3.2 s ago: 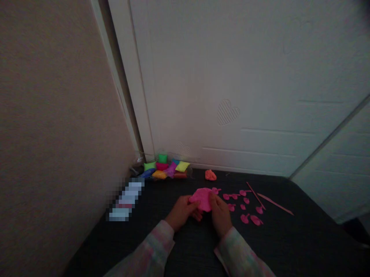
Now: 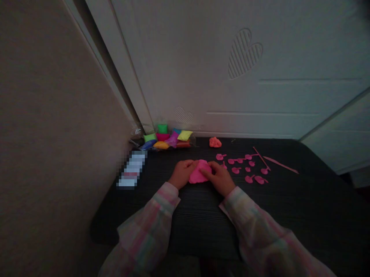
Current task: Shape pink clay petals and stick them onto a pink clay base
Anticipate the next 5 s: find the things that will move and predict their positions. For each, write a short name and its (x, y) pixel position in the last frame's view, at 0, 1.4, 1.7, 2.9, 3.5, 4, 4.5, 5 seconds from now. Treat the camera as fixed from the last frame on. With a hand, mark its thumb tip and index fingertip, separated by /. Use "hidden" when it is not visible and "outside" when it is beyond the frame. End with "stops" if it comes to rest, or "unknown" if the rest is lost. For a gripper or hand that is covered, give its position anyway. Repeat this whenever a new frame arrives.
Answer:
flat pink clay base: (199, 172) (204, 168) (204, 165) (200, 170) (203, 168) (204, 168) (204, 172) (201, 165)
left hand: (198, 162)/(197, 171) (204, 170)/(201, 170) (200, 164)/(198, 169) (195, 164)/(197, 156) (200, 164)/(199, 169) (200, 166)/(201, 156) (201, 167)/(201, 166) (195, 167)/(200, 162)
right hand: (201, 171)/(203, 171) (206, 166)/(204, 168) (212, 161)/(208, 167) (207, 167)/(206, 157) (207, 166)/(204, 165) (209, 164)/(203, 162) (209, 163)/(209, 169) (216, 168)/(210, 162)

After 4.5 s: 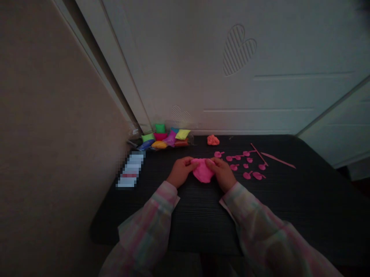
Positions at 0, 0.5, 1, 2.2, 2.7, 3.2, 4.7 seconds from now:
flat pink clay base: (203, 170) (199, 163) hidden (205, 186) (203, 180) stops
small pink clay petal: hidden hidden hidden hidden (226, 166) (224, 165) (196, 157)
left hand: (199, 165)/(200, 164) (194, 165)/(198, 160) (212, 181)/(218, 171) (208, 184)/(214, 173) (207, 184)/(207, 165) (213, 190)/(215, 173) (197, 163)/(196, 153)
right hand: (207, 161)/(207, 167) (214, 166)/(208, 160) (220, 163)/(215, 160) (220, 163)/(216, 157) (247, 159)/(246, 152) (221, 163)/(222, 164) (201, 163)/(200, 164)

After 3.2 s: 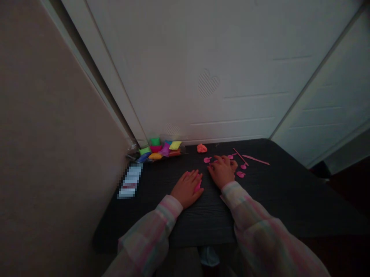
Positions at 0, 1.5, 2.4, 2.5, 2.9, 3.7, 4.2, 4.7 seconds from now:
small pink clay petal: (210, 167) (187, 163) (187, 165) (187, 166) (186, 168) (189, 170) (186, 169) (185, 170)
left hand: (203, 190)/(204, 175) (188, 168)/(187, 160) (190, 170)/(187, 159) (189, 170)/(186, 158) (186, 173)/(185, 161) (187, 174)/(188, 164) stops
right hand: (208, 166)/(210, 167) (192, 167)/(191, 169) (191, 169)/(189, 171) (192, 169)/(190, 170) stops

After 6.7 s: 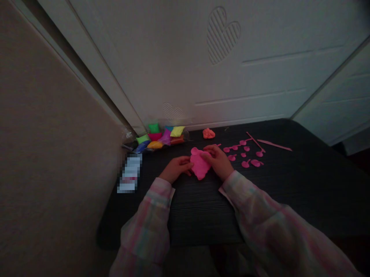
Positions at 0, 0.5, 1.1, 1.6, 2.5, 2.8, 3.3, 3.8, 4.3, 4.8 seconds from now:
flat pink clay base: (200, 165) (195, 151) (197, 151) (197, 150) (192, 151) (190, 153) (192, 154) (188, 150) (196, 158) (197, 162)
small pink clay petal: (194, 151) (183, 147) (183, 147) (182, 147) (178, 149) (176, 151) (177, 152) (173, 145) (181, 149) (186, 156)
left hand: (194, 165)/(195, 161) (201, 163)/(200, 164) (199, 161)/(199, 164) (196, 159)/(197, 164) (200, 163)/(200, 171) (197, 161)/(198, 171) (196, 161)/(197, 169) (190, 155)/(192, 161) (196, 158)/(196, 164) (198, 162)/(198, 164)
right hand: (202, 154)/(204, 150) (202, 154)/(202, 160) (203, 153)/(203, 158) (205, 152)/(204, 157) (202, 155)/(199, 158) (198, 160)/(198, 167) (201, 157)/(202, 163) (201, 157)/(202, 164) (202, 156)/(201, 163) (201, 155)/(202, 158)

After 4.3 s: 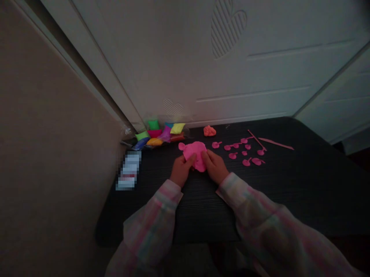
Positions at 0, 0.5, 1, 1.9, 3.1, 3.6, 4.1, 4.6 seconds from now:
small pink clay petal: (182, 146) (186, 153) (186, 158) stops
left hand: (196, 156)/(197, 162) (199, 159)/(198, 162) (196, 155)/(196, 154) (195, 156)/(196, 151) (195, 157)/(196, 154) (193, 154)/(195, 151) stops
right hand: (203, 153)/(202, 161) (202, 153)/(203, 156) (207, 149)/(203, 158) (202, 153)/(204, 153) (198, 158)/(199, 155) (202, 152)/(201, 158) (199, 158)/(197, 156) (204, 151)/(206, 159)

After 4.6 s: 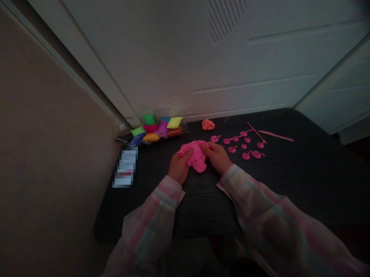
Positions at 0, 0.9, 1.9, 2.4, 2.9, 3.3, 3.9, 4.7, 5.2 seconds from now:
flat pink clay base: (196, 155) (193, 157) (197, 166) (196, 163) (195, 163) (196, 160) (199, 154) (195, 161) (197, 163)
small pink clay petal: (181, 153) (179, 153) (195, 151) (200, 150) (194, 153) (195, 149) (201, 141) (195, 150) (201, 151)
left hand: (194, 149)/(195, 145) (193, 150)/(194, 147) (199, 157)/(200, 154) (194, 150)/(197, 148) (192, 152)/(193, 150) (186, 146)/(193, 150) (189, 148)/(192, 152) (193, 153)/(194, 149) (194, 153)/(195, 153)
right hand: (202, 146)/(205, 154) (201, 148)/(201, 152) (199, 152)/(197, 150) (200, 151)/(199, 150) (196, 153)/(195, 153) (198, 150)/(197, 150) (203, 145)/(201, 145) (198, 152)/(198, 149) (200, 153)/(197, 150)

